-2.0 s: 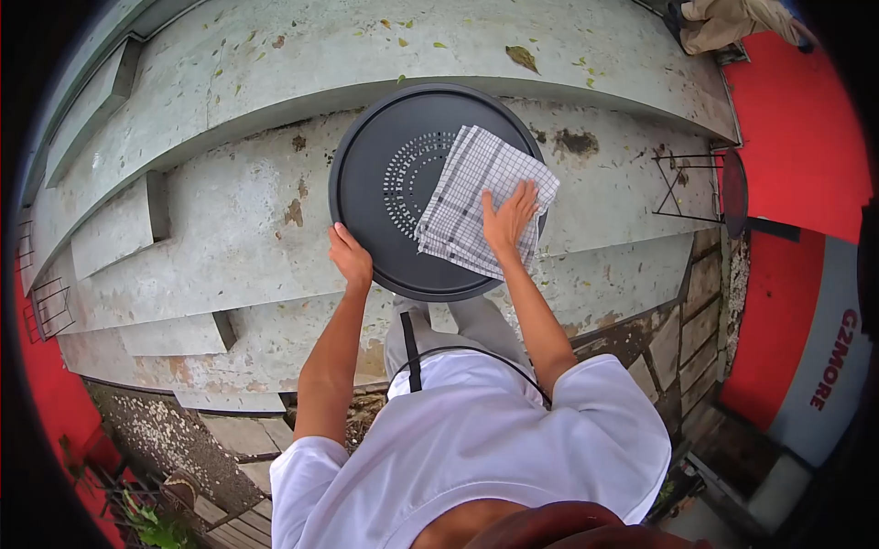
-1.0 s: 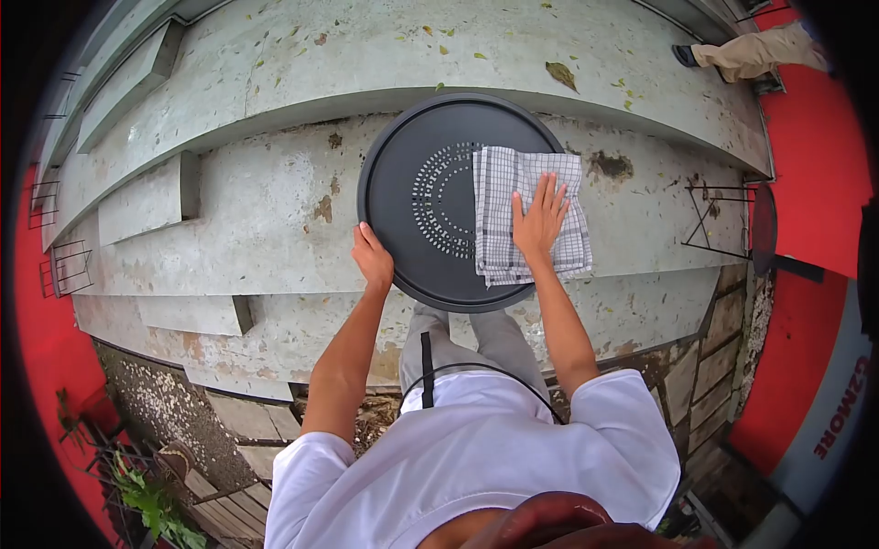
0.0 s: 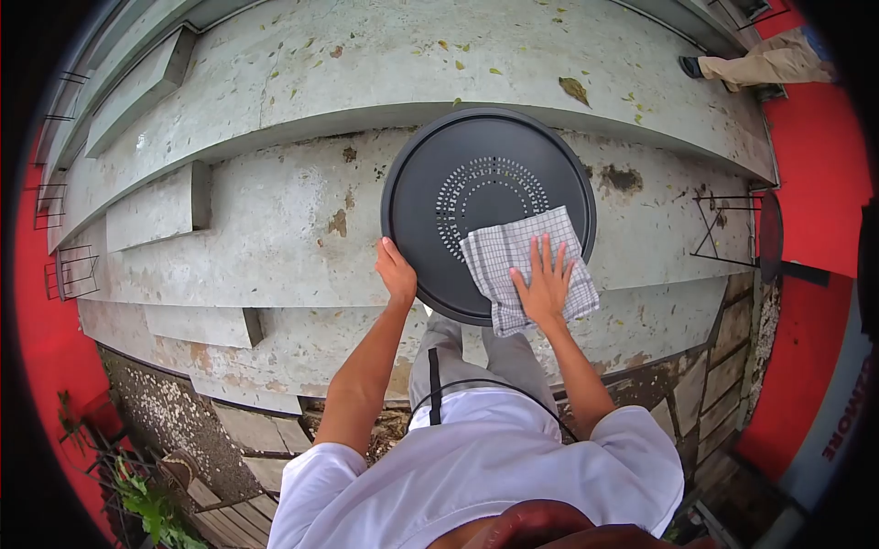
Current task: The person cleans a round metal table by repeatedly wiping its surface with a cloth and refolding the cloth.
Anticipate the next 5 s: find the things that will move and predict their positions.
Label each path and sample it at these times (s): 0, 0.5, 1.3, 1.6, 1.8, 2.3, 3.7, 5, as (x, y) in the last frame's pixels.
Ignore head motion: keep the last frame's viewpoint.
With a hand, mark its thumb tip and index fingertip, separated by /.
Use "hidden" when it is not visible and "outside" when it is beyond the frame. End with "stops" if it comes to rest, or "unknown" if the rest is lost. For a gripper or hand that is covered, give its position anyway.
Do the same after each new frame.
checkered cloth: (530, 270) (430, 180) (555, 230) (469, 164) (444, 246) (474, 170) (449, 181) (556, 356)
left hand: (387, 238)/(394, 245) (385, 238)/(393, 245) (386, 237)/(394, 243) (384, 238)/(391, 244) (385, 244)/(394, 247) (381, 238)/(392, 245) (386, 239)/(397, 249) (532, 374)/(524, 369)
right hand: (511, 268)/(531, 236) (400, 171)/(389, 145) (575, 211)/(596, 194) (454, 151)/(458, 122) (422, 252)/(413, 223) (453, 154)/(468, 128) (441, 172)/(445, 145) (571, 379)/(554, 375)

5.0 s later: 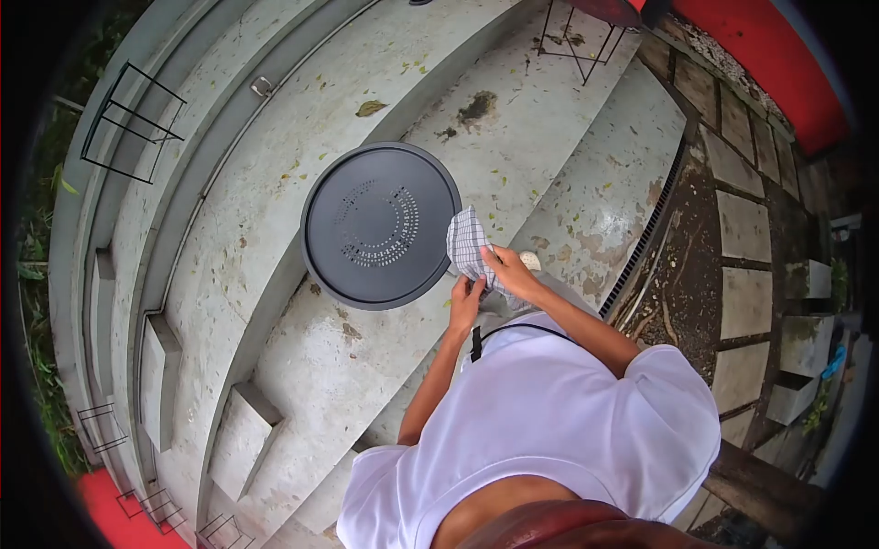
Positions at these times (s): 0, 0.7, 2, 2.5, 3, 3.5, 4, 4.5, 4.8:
checkered cloth: (471, 250) (645, 218) (702, 98) (700, 65) (674, 29) (620, 0) (612, 9) stops
left hand: (481, 278)/(478, 282) (657, 208)/(655, 204) (691, 78)/(679, 72) (679, 51)/(671, 49) (654, 20)/(644, 15) (625, 13)/(611, 6) (621, 21)/(611, 25) (618, 29)/(616, 36) (628, 26)/(628, 33)
right hand: (481, 249)/(482, 261) (655, 214)/(637, 213) (718, 109)/(713, 108) (711, 64)/(706, 61) (685, 28)/(681, 25) (645, 17)/(644, 11) (633, 16)/(634, 18) stops

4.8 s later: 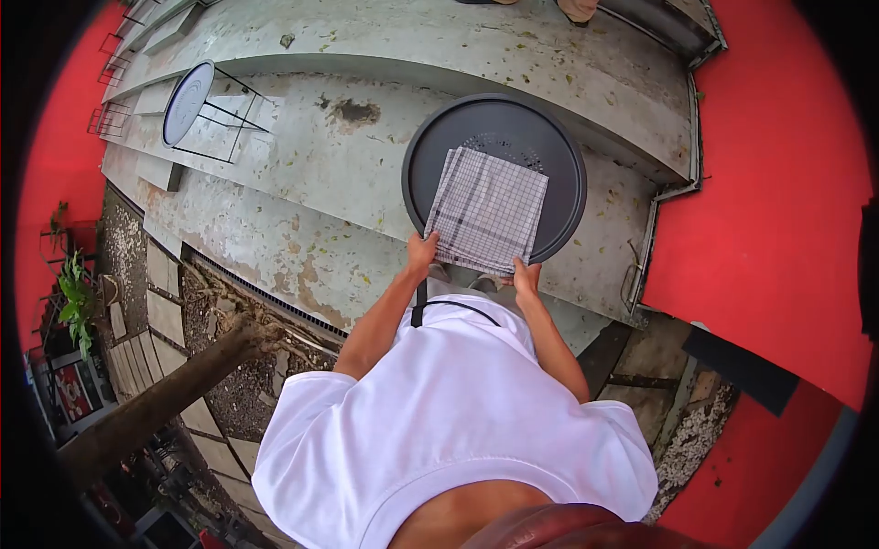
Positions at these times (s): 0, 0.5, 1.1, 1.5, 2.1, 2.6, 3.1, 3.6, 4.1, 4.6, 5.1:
checkered cloth: (488, 210) (485, 210) (476, 231) (484, 234) (523, 205) (436, 183) (480, 226) (501, 165) (443, 170) (518, 207) (514, 217)
left hand: (436, 231)/(430, 234) (431, 225)/(420, 214) (418, 242)/(415, 228) (415, 234)/(414, 229) (401, 210)/(397, 220) stops
right hand: (513, 255)/(525, 259) (515, 252)/(544, 259) (506, 272)/(527, 269) (514, 282)/(534, 279) (510, 197)/(552, 203) (418, 204)/(424, 174) (466, 229)/(501, 211) (480, 144)/(514, 133) (417, 170)/(428, 139) (523, 205)/(554, 199) (514, 196)/(558, 201)

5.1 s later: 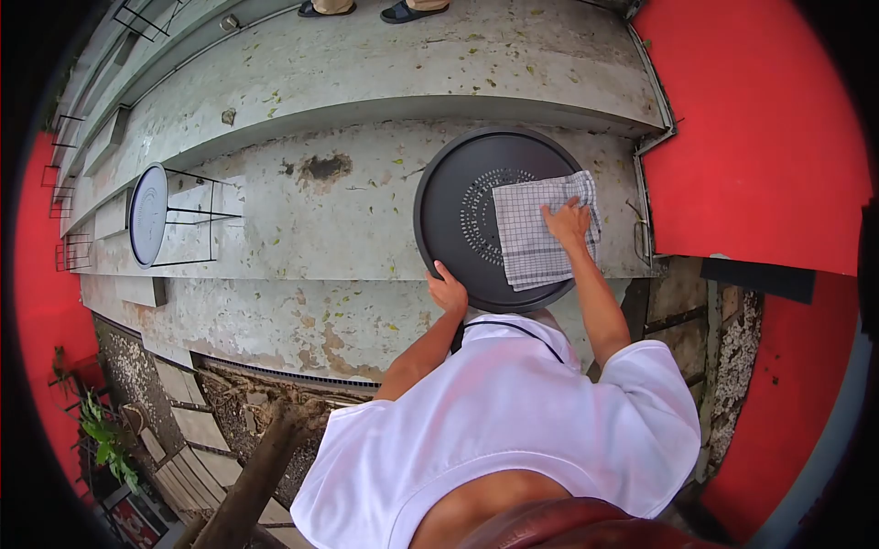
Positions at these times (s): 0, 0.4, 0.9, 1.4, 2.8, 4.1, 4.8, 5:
checkered cloth: (544, 228) (474, 179) (470, 208) (553, 217) (485, 231) (547, 232) (482, 220) (486, 220)
left hand: (437, 260)/(428, 269) (434, 260)/(428, 268) (434, 262)/(429, 268) (430, 263)/(433, 268) (422, 248)/(427, 256) (421, 248)/(426, 254) (423, 254)/(420, 256) (467, 237)/(443, 224)
right hand: (539, 208)/(577, 198) (445, 205)/(433, 181) (446, 230)/(431, 203) (548, 197)/(565, 180) (459, 252)/(444, 228) (528, 217)/(552, 194) (477, 235)/(480, 207) (543, 231)/(557, 211)

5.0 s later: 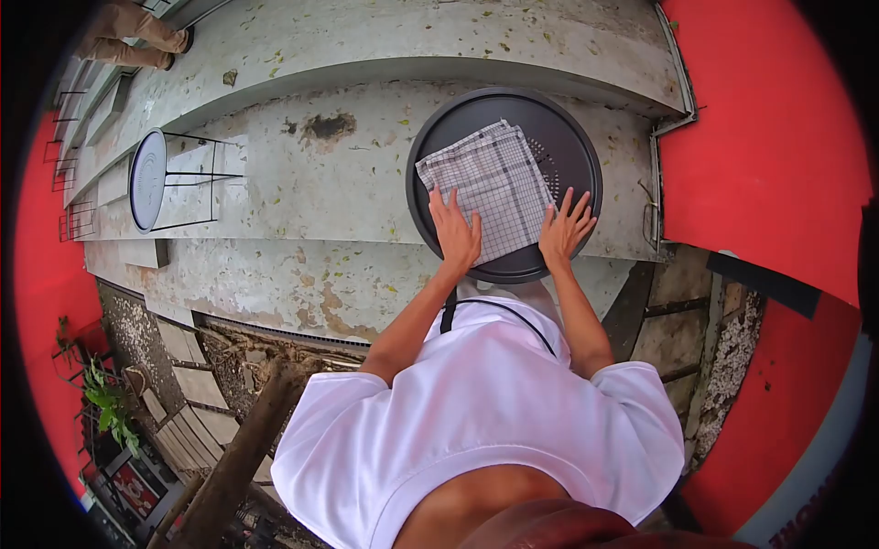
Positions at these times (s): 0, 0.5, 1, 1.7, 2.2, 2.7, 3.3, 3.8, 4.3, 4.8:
checkered cloth: (486, 191) (479, 204) (525, 138) (471, 182) (476, 142) (571, 188) (469, 150) (486, 132) (481, 138) (565, 177)
left hand: (464, 208)/(440, 193) (478, 206)/(451, 180) (529, 138)/(513, 107) (464, 185)/(442, 158) (465, 134)/(438, 111) (596, 190)/(608, 169) (459, 138)/(438, 110) (493, 121)/(489, 92) (483, 115)/(456, 95) (593, 196)/(603, 179)
right hand: (546, 207)/(563, 187) (588, 208)/(604, 198) (591, 205)/(599, 208) (591, 204)/(598, 209) (591, 204)/(599, 208) (586, 219)/(601, 211) (590, 203)/(596, 207) (591, 204)/(598, 207) (593, 205)/(599, 207) (589, 215)/(598, 213)

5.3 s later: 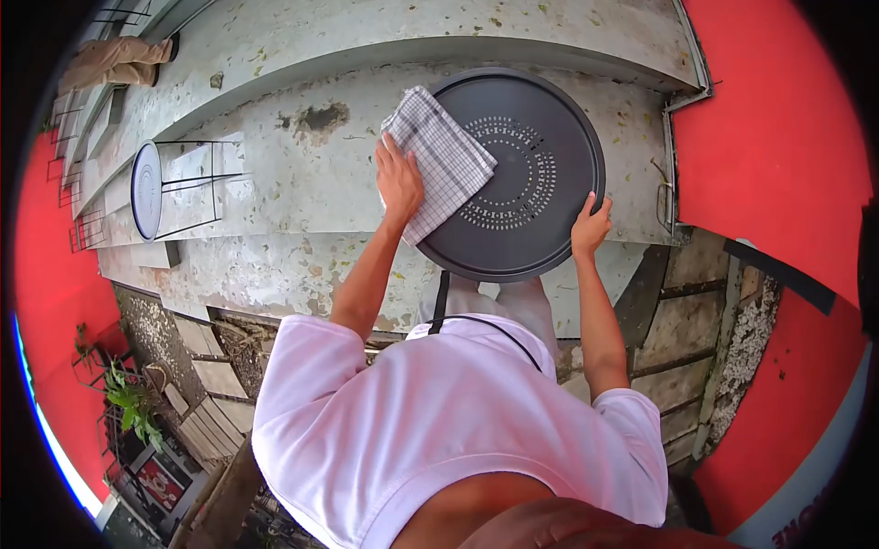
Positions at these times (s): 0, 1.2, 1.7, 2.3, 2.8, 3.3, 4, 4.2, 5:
checkered cloth: (434, 163) (435, 220) (451, 220) (470, 192) (470, 179) (536, 198) (503, 205) (540, 209) (482, 219)
left hand: (414, 153)/(388, 136) (415, 220)/(383, 217) (481, 229)/(460, 197) (498, 207)/(489, 171) (498, 192)/(491, 155) (552, 224)/(566, 194) (519, 235)/(500, 203) (539, 249)/(541, 218) (438, 252)/(405, 245)
right hand: (592, 194)/(600, 199) (590, 199)/(601, 205) (569, 227)/(573, 210) outside (441, 387)/(423, 386) (554, 274)/(549, 270) (548, 229)/(561, 194) (542, 223)/(571, 197) (466, 225)/(453, 195)

